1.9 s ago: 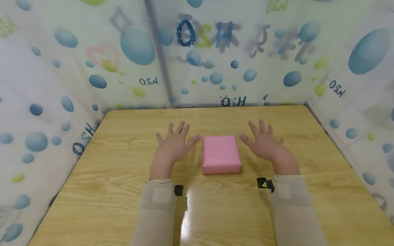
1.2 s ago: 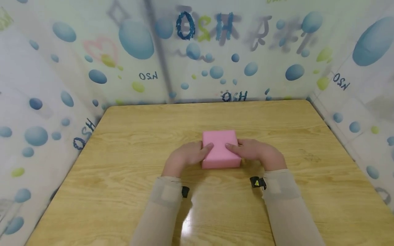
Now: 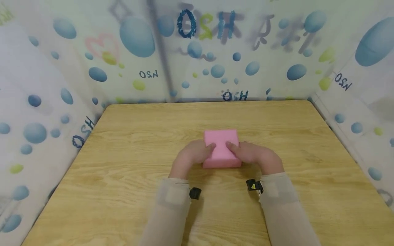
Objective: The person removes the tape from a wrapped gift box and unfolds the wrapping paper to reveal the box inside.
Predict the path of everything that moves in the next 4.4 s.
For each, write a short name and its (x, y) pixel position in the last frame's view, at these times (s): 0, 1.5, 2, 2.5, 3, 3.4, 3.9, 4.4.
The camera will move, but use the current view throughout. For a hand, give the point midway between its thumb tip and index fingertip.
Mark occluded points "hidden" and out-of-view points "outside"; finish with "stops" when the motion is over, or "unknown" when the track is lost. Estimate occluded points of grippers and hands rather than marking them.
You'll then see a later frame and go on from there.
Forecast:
left hand: (209, 148) (214, 136) (201, 147) (202, 138) (201, 134) (201, 136) (199, 141) (196, 139)
right hand: (226, 145) (218, 130) (221, 142) (223, 137) stops

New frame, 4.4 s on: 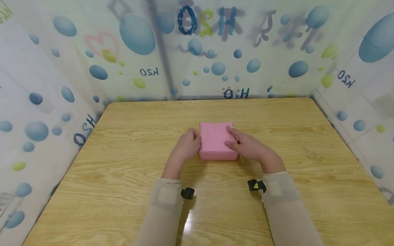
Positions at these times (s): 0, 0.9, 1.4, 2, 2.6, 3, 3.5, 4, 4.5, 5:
left hand: (197, 137) (187, 139) (185, 134) (201, 135) (204, 136) (204, 136) (204, 133) (205, 133) (206, 134) (205, 137)

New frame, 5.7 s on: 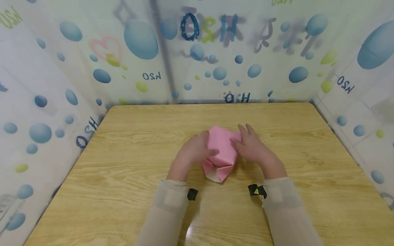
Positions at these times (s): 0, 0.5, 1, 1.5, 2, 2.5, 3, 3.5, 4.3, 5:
left hand: (210, 141) (209, 142) (207, 144) (201, 144) (197, 143) (195, 143) (198, 136) (211, 132) (208, 141) (202, 140)
right hand: (232, 132) (224, 140) stops

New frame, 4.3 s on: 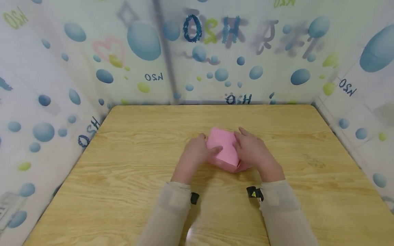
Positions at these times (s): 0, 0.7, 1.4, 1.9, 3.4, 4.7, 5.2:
left hand: (209, 142) (203, 140) (201, 144) (198, 143) (198, 144) (205, 143) (208, 145)
right hand: (230, 137) (222, 143) (221, 143) unknown

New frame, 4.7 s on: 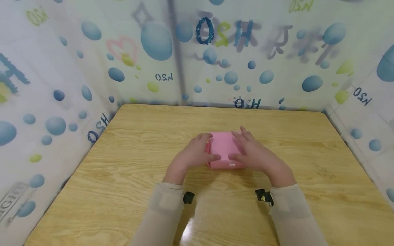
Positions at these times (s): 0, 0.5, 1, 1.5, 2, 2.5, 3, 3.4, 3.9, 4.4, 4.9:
pink wrapping paper: (225, 150) (227, 149) (227, 146) (226, 145) (225, 142) (223, 136) (223, 135) (225, 135) stops
left hand: (212, 146) (215, 147) (213, 138) (209, 121) (203, 118) (201, 119) (204, 124) (202, 124) (199, 130) (206, 125) (209, 128)
right hand: (227, 144) (230, 144) (232, 141) (242, 145) (239, 135) (235, 136) (233, 134) (226, 119) (240, 126) (241, 127) (240, 131)

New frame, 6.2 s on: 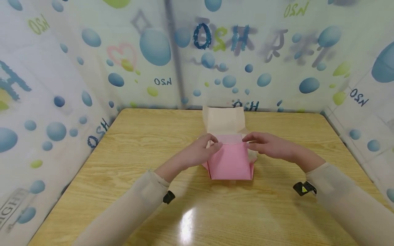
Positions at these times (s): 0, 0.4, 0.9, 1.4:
pink wrapping paper: (229, 152) (231, 173) (232, 179) (231, 181)
left hand: (216, 145) (216, 161) (211, 199) (200, 197)
right hand: (240, 144) (246, 158) (255, 197) (259, 199)

